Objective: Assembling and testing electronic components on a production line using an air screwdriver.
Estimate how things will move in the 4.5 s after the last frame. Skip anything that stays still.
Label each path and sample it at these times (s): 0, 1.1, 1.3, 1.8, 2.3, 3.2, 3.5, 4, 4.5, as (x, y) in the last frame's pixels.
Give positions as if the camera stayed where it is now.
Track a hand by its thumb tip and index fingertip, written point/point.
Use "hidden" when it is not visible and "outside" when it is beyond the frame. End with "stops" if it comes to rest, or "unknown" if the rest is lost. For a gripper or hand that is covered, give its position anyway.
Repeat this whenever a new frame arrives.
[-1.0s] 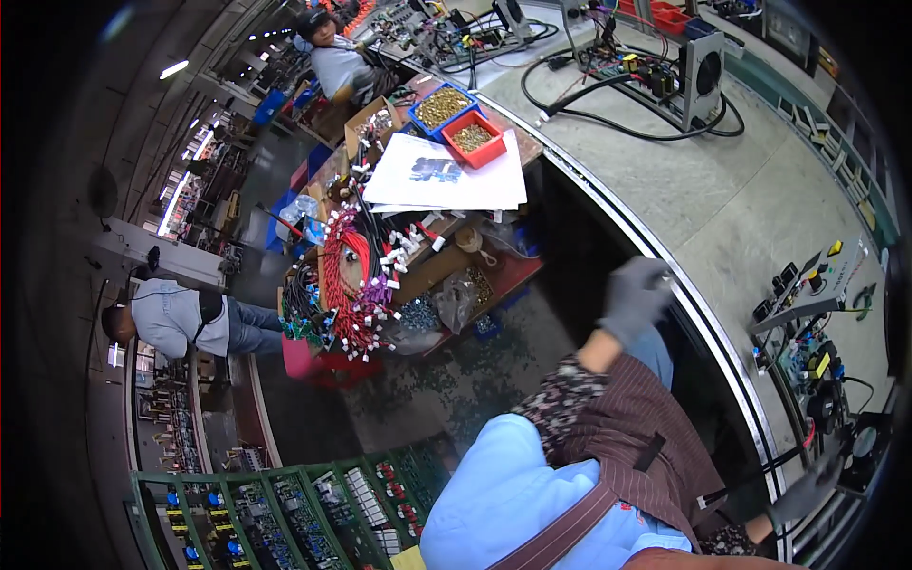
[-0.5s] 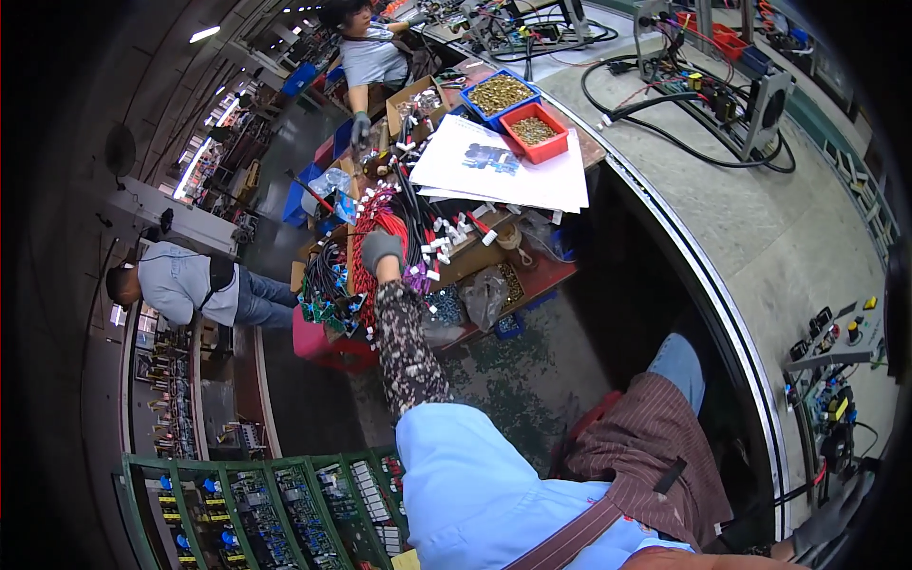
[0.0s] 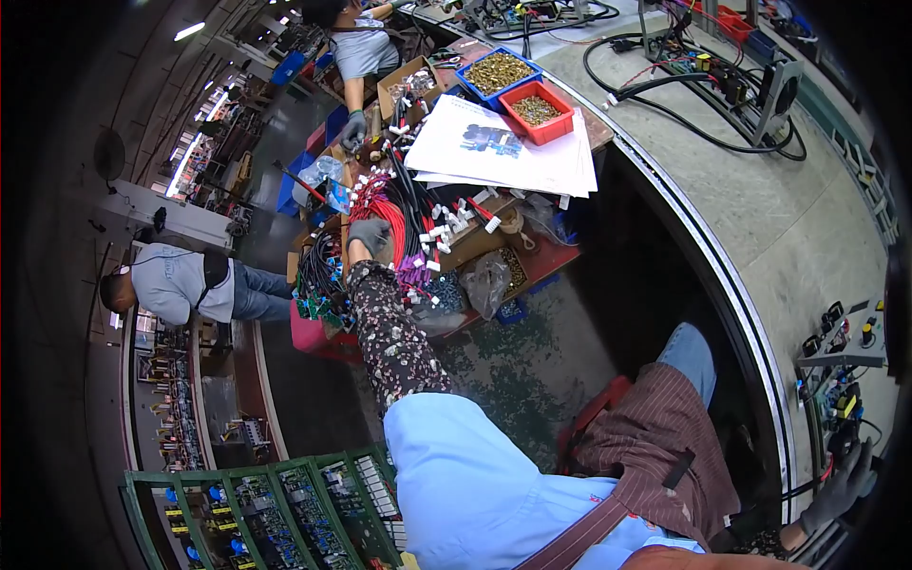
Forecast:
red wire with purple terminals: hidden hidden hidden hidden hidden (289, 195) (626, 296) (744, 390) (768, 397)
twisted red-black wire with white connector: hidden hidden hidden hidden hidden (347, 205) (677, 332) (765, 424) (803, 464)
left hand: (386, 223)/(383, 233) (383, 203)/(383, 210) (405, 215)/(392, 216) (334, 183)/(335, 192) (377, 264)/(356, 276) (297, 168)/(317, 172) (671, 289)/(664, 270) (755, 429)/(755, 425) (773, 437)/(769, 446)
right hand: (848, 457)/(862, 438) (844, 459)/(858, 441) (840, 457)/(854, 438) (841, 461)/(854, 443) (835, 462)/(847, 445) (818, 462)/(831, 447) (735, 446)/(750, 402) (814, 460)/(812, 443) (805, 464)/(809, 454)

